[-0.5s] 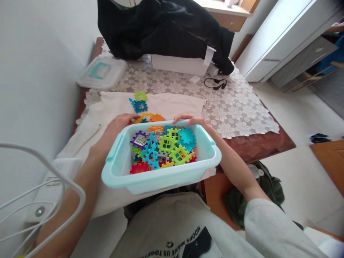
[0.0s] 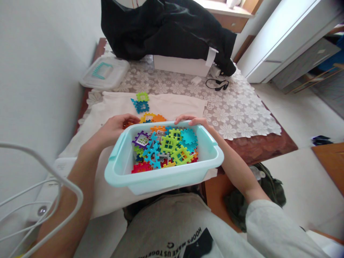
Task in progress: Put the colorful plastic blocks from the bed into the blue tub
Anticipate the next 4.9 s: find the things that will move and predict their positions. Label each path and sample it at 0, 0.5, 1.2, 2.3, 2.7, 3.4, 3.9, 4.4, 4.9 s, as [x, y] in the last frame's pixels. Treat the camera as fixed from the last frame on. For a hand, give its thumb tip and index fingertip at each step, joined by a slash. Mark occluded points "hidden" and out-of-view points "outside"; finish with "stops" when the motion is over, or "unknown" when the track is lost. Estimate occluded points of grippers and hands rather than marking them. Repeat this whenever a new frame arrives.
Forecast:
orange plastic blocks: [128, 124] [119, 107] [147, 136] stops
blue and yellow plastic blocks: hidden hidden hidden [131, 112] [155, 149] stops
left hand: [142, 132]/[141, 124] [119, 103]/[107, 99] [135, 127]/[142, 115] [135, 114]/[131, 107] [135, 114]/[139, 116] unknown

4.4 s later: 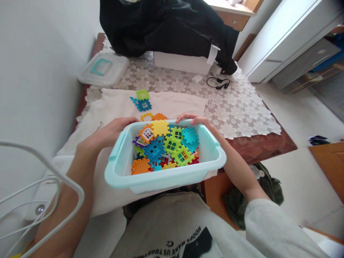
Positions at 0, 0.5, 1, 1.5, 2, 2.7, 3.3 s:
left hand: [140, 135]/[143, 131] [137, 137]/[139, 134] [138, 137]/[138, 134] [140, 135]/[142, 133] [139, 137]/[143, 129] [141, 129]/[142, 119] [133, 118]/[128, 97]

